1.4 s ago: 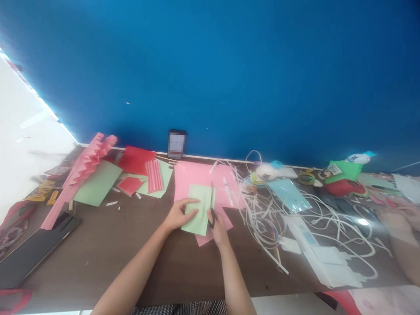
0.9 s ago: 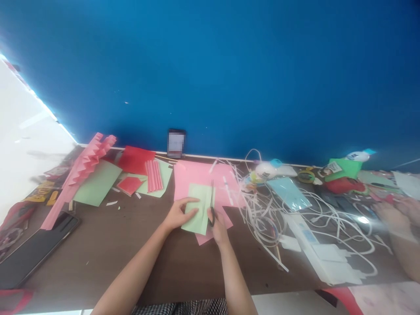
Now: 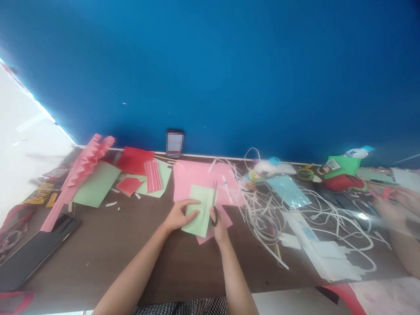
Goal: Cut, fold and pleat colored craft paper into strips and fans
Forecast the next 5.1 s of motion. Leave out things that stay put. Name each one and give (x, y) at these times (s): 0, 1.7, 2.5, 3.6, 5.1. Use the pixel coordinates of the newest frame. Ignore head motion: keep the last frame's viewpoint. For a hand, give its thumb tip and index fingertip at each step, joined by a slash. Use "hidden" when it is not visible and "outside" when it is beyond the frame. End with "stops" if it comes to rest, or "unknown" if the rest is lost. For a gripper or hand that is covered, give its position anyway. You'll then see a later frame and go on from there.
light green paper sheet: (199, 210) (188, 195) (178, 186) (182, 189) (181, 189)
black-handled scissors: (215, 207) hidden (207, 217) (204, 215) (202, 215)
left hand: (197, 211)/(200, 204) (186, 198)/(187, 189) (184, 194)/(178, 182) (186, 199)/(182, 190) (185, 198)/(182, 186)

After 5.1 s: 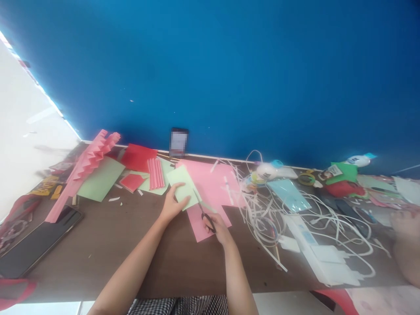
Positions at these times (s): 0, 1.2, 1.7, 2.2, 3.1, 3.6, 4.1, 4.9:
light green paper sheet: (184, 187) (188, 189) (186, 188) (188, 191) (191, 194) (191, 194) (190, 193) (194, 197)
left hand: (187, 197)/(184, 184) (190, 200)/(188, 186) (190, 200)/(187, 186) (191, 202)/(190, 188) (194, 206)/(192, 189) (194, 205)/(192, 189) (194, 206)/(192, 189) (197, 211)/(197, 192)

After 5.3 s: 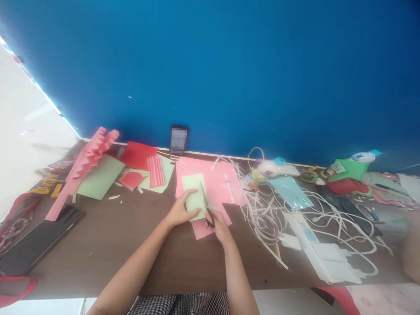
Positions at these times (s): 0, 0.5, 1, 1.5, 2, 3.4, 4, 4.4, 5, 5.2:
light green paper sheet: (194, 196) (194, 196) (198, 201) (197, 201) (200, 203) (197, 202) (168, 180) (147, 177) (123, 191) (123, 191)
black-handled scissors: (207, 207) (207, 207) (209, 206) (209, 206) (211, 206) (220, 203) (239, 205) (223, 202) stops
narrow green paper strip: hidden hidden hidden hidden hidden (225, 190) (211, 219) stops
left hand: (197, 209)/(198, 191) (197, 209)/(197, 191) (200, 214)/(202, 195) (199, 214)/(202, 195) (201, 218)/(204, 199) (198, 214)/(200, 196) (173, 184)/(167, 174) (164, 186)/(157, 174) (202, 210)/(199, 196) (200, 213)/(198, 197)
right hand: (205, 211)/(206, 222) (204, 212)/(204, 220) (207, 210)/(208, 219) (206, 210)/(204, 218) (208, 208)/(206, 215) (216, 205)/(214, 214) (238, 207)/(235, 211) (233, 199)/(233, 199) (223, 211)/(220, 214) (224, 207)/(224, 209)

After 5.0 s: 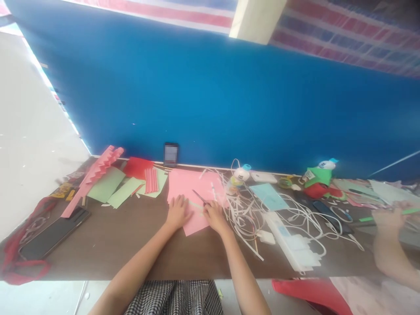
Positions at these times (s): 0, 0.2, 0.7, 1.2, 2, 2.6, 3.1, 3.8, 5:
narrow green paper strip: (196, 209) (196, 209) (183, 212) (184, 210) (183, 209) (190, 208) stops
thin roll of white tape: hidden hidden hidden hidden hidden hidden (247, 222) (182, 218) (205, 244)
left hand: (189, 210)/(187, 199) (188, 213)/(187, 200) (185, 207)/(185, 209) (173, 204)/(175, 205) (172, 208)/(174, 208) (171, 207)/(175, 203) (173, 210)/(178, 206) (177, 213)/(183, 210) (205, 232)/(212, 229)
right hand: (206, 211)/(204, 213) (206, 206)/(207, 208) (187, 213)/(188, 211) (195, 210)/(194, 210) (207, 213)/(200, 214) (243, 230)/(241, 231) (249, 217)/(248, 214) (202, 225)/(199, 213) (217, 224)/(211, 224)

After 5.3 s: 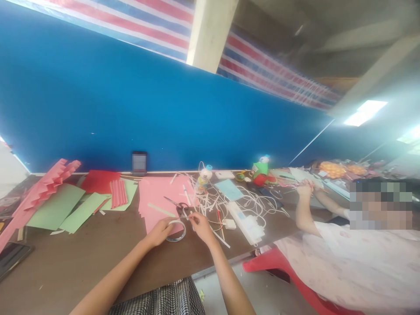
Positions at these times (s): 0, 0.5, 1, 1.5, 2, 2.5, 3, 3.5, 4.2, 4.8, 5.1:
narrow green paper strip: (159, 209) (159, 209) (159, 209) (159, 209) (159, 209) (159, 209) (159, 209) (159, 209) (159, 209) (159, 209) (154, 186)
thin roll of white tape: (175, 230) (167, 214) (168, 213) (167, 213) (166, 213) (167, 215) (168, 217) (193, 216) (189, 213) stops
left hand: (175, 222)/(182, 220) (163, 209)/(167, 204) (165, 214)/(166, 206) (160, 217)/(162, 214) (158, 216)/(159, 213) (158, 217)/(159, 215) (160, 219)/(159, 219) (153, 221)/(150, 219) (151, 210)/(150, 206) (153, 195)/(151, 195) (158, 188)/(154, 184)
right hand: (192, 218)/(188, 219) (210, 203)/(210, 196) (175, 211)/(172, 208) (176, 212)/(175, 208) (176, 213)/(176, 208) (181, 210)/(178, 210) (178, 212)/(178, 209) (194, 206)/(193, 207) (196, 207)/(196, 212) (198, 207)/(197, 214) (199, 206)/(198, 217)

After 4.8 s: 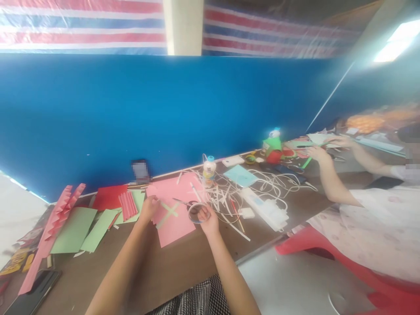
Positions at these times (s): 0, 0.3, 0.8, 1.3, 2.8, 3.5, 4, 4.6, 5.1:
narrow green paper strip: (169, 208) (169, 208) (169, 208) (169, 208) (149, 210) (150, 211) (149, 210) (146, 209) (140, 207)
narrow green paper strip: (167, 215) (156, 192) (145, 204) (144, 201) (135, 205) stops
thin roll of white tape: (198, 214) (198, 215) (192, 215) (168, 206) (165, 227) (165, 228) (164, 227) (160, 227) (155, 215)
left hand: (160, 201)/(158, 202) (161, 193)/(158, 190) (168, 205)/(168, 203) (147, 208)/(143, 203) (156, 211)/(159, 211) (156, 212)/(160, 212) (156, 210)/(159, 211) (149, 208)/(152, 208) (138, 207)/(141, 206)
right hand: (206, 203)/(208, 211) (208, 203)/(209, 214) (200, 202)/(198, 206) (172, 196)/(172, 199) (157, 211)/(159, 215) (157, 211)/(159, 216) (157, 211)/(157, 214) stops

